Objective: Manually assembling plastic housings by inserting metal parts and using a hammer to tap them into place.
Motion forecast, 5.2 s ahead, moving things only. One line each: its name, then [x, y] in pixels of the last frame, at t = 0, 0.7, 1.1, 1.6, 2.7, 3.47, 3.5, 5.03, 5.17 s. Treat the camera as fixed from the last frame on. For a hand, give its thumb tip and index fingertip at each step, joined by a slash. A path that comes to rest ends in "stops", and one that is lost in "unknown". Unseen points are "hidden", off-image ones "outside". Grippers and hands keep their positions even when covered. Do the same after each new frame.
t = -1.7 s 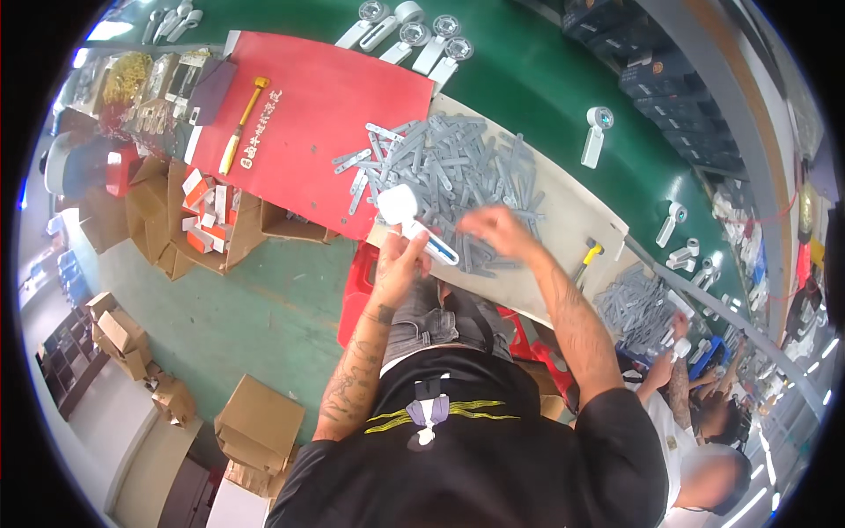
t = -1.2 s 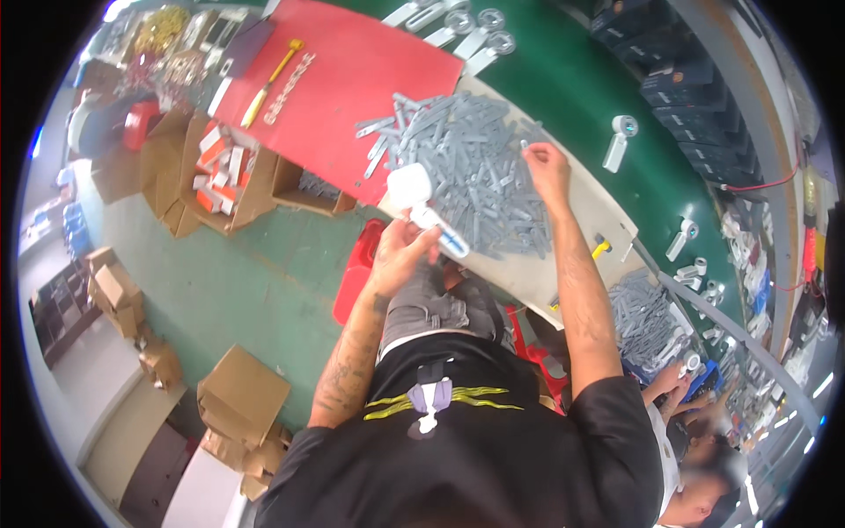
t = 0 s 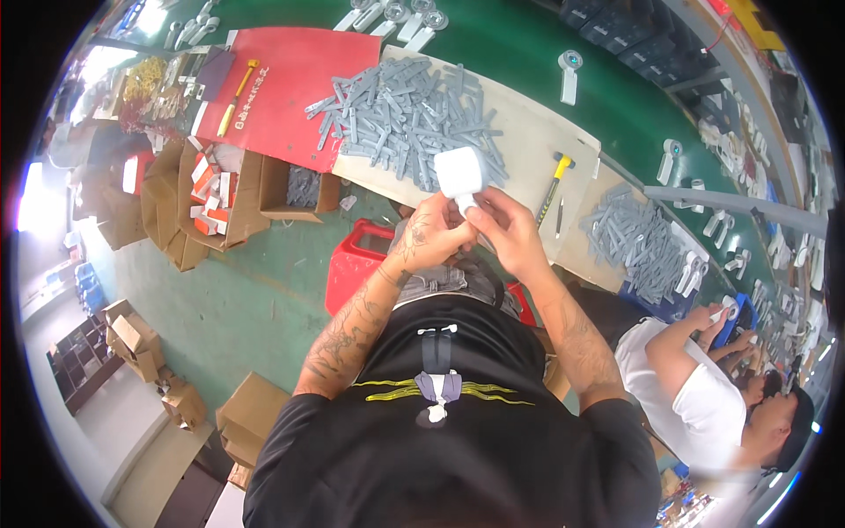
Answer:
white handheld fan housing: [465, 195] [461, 195] [463, 239] [487, 239] [492, 153] [581, 96] stops
white handheld fan housing: [426, 29] [426, 29] [426, 29] [426, 29] [426, 29] [522, 75] [523, 74] [383, 162] [399, 155]
gray cover strip: hidden hidden hidden hidden hidden hidden hidden [386, 114] [387, 147]
left hand: [477, 222]/[476, 206] [475, 220]/[479, 202] [448, 223]/[462, 219] [483, 255]/[472, 238] [448, 147]/[435, 122] [377, 169]/[380, 169] [378, 168]/[381, 168] [360, 154]/[355, 141] [379, 155]/[374, 135]
right hand: [469, 215]/[463, 194] [479, 234]/[477, 212] [488, 241]/[484, 219] [502, 188]/[495, 209] [504, 168]/[505, 170] [495, 75]/[517, 78] [499, 76]/[517, 77] [403, 102]/[398, 93] [404, 158]/[392, 137]

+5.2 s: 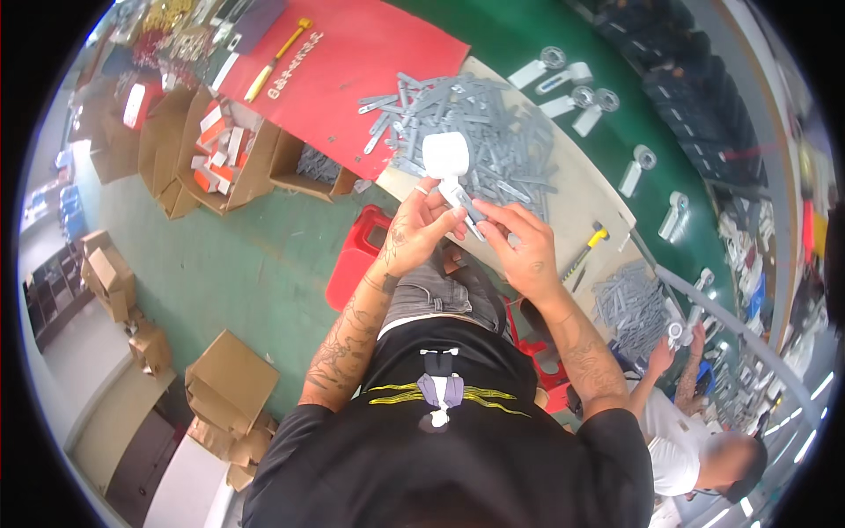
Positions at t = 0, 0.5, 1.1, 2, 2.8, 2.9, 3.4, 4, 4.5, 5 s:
white handheld fan housing: [453, 182] [575, 301] [588, 313] [627, 381] [533, 282] [536, 280] [535, 281] [617, 98] stops
white handheld fan housing: [564, 78] [564, 78] [564, 78] [564, 78] [564, 78] [564, 78] [564, 78] [564, 78] [636, 158] [471, 218]
gray cover strip: [471, 209] [539, 275] [523, 282] hidden hidden hidden hidden hidden hidden hidden
left hand: [458, 211]/[451, 177] [532, 264]/[530, 231] [513, 267]/[513, 247] [539, 324]/[548, 273] [502, 295]/[492, 273] [502, 291]/[488, 274] [500, 293]/[490, 275] [432, 190]/[429, 179] [485, 207]/[485, 203] [462, 219]/[464, 221]
right hand: [486, 227]/[480, 201] [535, 284]/[547, 262] [521, 303]/[543, 269] [546, 318]/[548, 299] [538, 236]/[532, 245] [541, 234]/[534, 243] [544, 231]/[536, 239] [570, 102]/[574, 104] [610, 187]/[601, 173] [503, 226]/[504, 216]

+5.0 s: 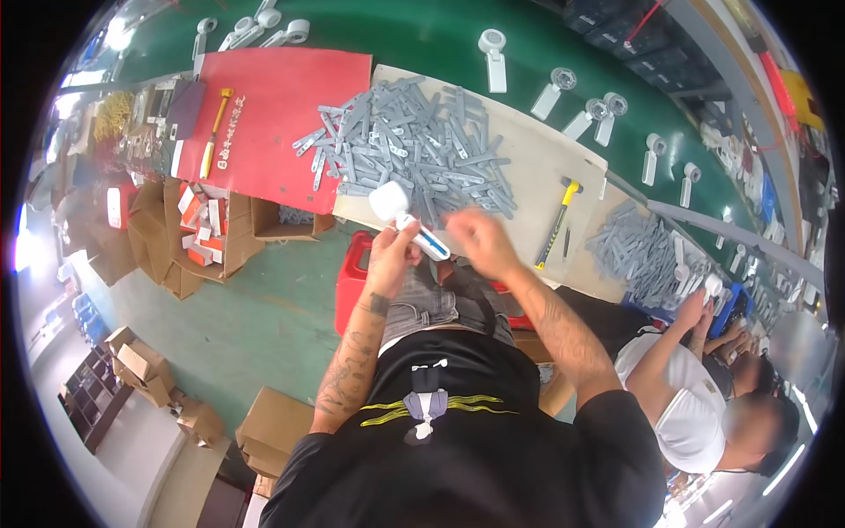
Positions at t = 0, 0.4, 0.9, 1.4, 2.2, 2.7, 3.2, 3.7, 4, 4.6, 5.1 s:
white handheld fan housing: [408, 222] [390, 218] [466, 248] [509, 291] [519, 316] [517, 314] [503, 267] [503, 261] [505, 141] [569, 87] [569, 87]
white handheld fan housing: [552, 92] [552, 92] [552, 92] [552, 92] [552, 92] [552, 92] [552, 92] [552, 92] [552, 92] [628, 136] [486, 214]
gray cover strip: hidden [496, 127] [480, 239] [510, 269] [510, 283] [504, 280] [503, 253] hidden hidden hidden hidden
left hand: [413, 223]/[418, 224] [403, 230]/[396, 210] [472, 243]/[464, 211] [499, 263]/[495, 231] [501, 275]/[492, 240] [502, 287]/[497, 248] [492, 274]/[477, 263] [485, 274]/[476, 267] [437, 171]/[423, 156] [399, 250]/[395, 248] [462, 229]/[463, 224]
right hand: [457, 217]/[456, 206] [493, 129]/[503, 130] [488, 253]/[490, 237] [514, 276]/[511, 260] [506, 294]/[517, 268] [506, 294]/[504, 266] [516, 220]/[512, 220] [506, 217]/[508, 224] [509, 152]/[501, 158] [622, 151]/[639, 159] [483, 241]/[472, 230]

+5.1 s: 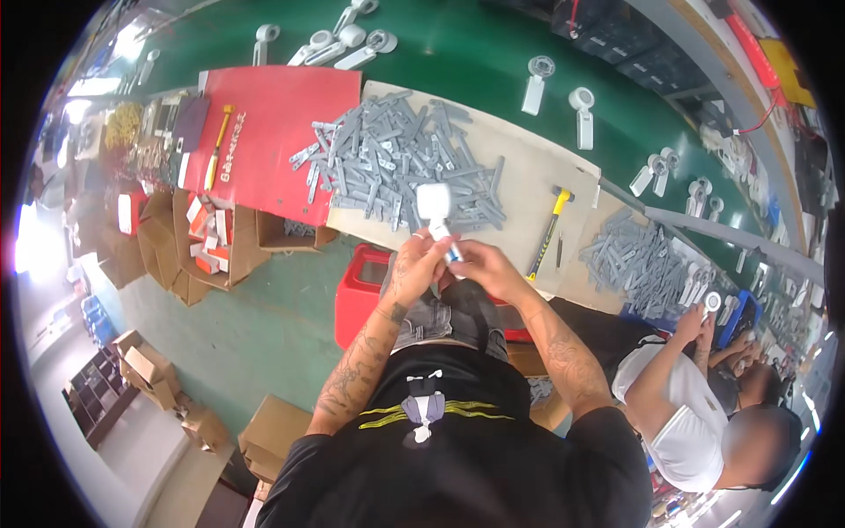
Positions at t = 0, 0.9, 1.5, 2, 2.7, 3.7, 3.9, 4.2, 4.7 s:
white handheld fan housing: [440, 224] [390, 242] [462, 278] [457, 292] [470, 286] [493, 277] [492, 277] [487, 274] [556, 109]
gray cover strip: hidden [429, 241] [482, 274] [480, 284] [491, 279] hidden hidden hidden hidden
left hand: [443, 241]/[447, 237] [416, 249]/[407, 218] [474, 271]/[467, 238] [468, 274]/[465, 246] [488, 290]/[484, 261] [483, 287]/[466, 271] [479, 290]/[463, 278] [475, 287]/[462, 274] [412, 202]/[407, 196]
right hand: [465, 253]/[456, 242] [443, 252]/[436, 229] [486, 282]/[486, 257] [475, 298]/[483, 261] [488, 296]/[482, 274] [500, 217]/[499, 230] [497, 221]/[496, 234] [489, 237]/[490, 241] [552, 131]/[558, 137]

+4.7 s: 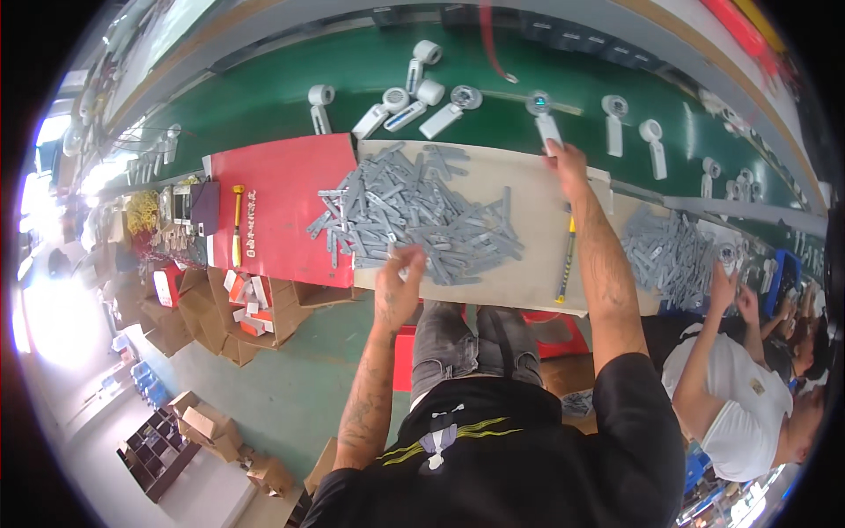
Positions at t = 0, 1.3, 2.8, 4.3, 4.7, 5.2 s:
white handheld fan housing: [544, 121] [618, 129] stops
white handheld fan housing: [450, 112] [377, 282] [369, 296] [496, 311] [485, 310] [487, 314]
gray cover strip: hidden hidden [427, 162] [516, 343] [514, 336] [511, 334]
left hand: [421, 256]/[417, 249] [364, 289]/[390, 281] [375, 307]/[375, 286] [504, 335]/[500, 309] [503, 327]/[497, 298] [510, 345]/[501, 300]
right hand: [548, 142]/[556, 147] [449, 174]/[458, 168] [432, 163]/[430, 155] [502, 337]/[496, 313] [509, 345]/[515, 328] [513, 346]/[510, 320]

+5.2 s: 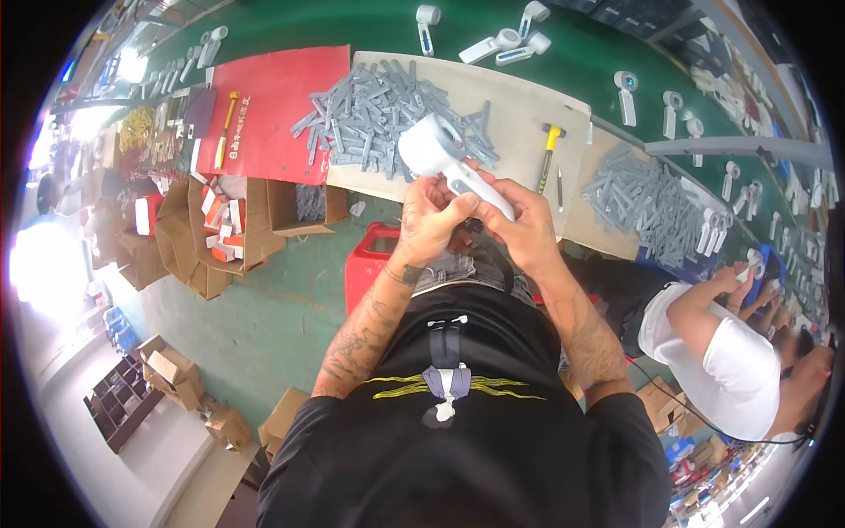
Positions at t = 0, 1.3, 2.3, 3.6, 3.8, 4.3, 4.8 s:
white handheld fan housing: [453, 168] [469, 198] [449, 32] stops
white handheld fan housing: [426, 29] [426, 29] [419, 36] [305, 151] [326, 150] [367, 170] [383, 173]
gray cover strip: hidden hidden hidden [400, 127] [385, 167] [422, 183] [439, 184]
left hand: [474, 197]/[470, 163] [456, 210]/[447, 195] [383, 124]/[395, 127] [345, 171]/[354, 153] [361, 164]/[371, 142] [422, 181]/[418, 168] [430, 181]/[436, 176]
right hand: [478, 207]/[478, 187] [452, 179]/[455, 176] [454, 82]/[461, 81] [409, 143]/[405, 123] [399, 182]/[385, 152] [443, 197]/[422, 170] [456, 202]/[432, 170]

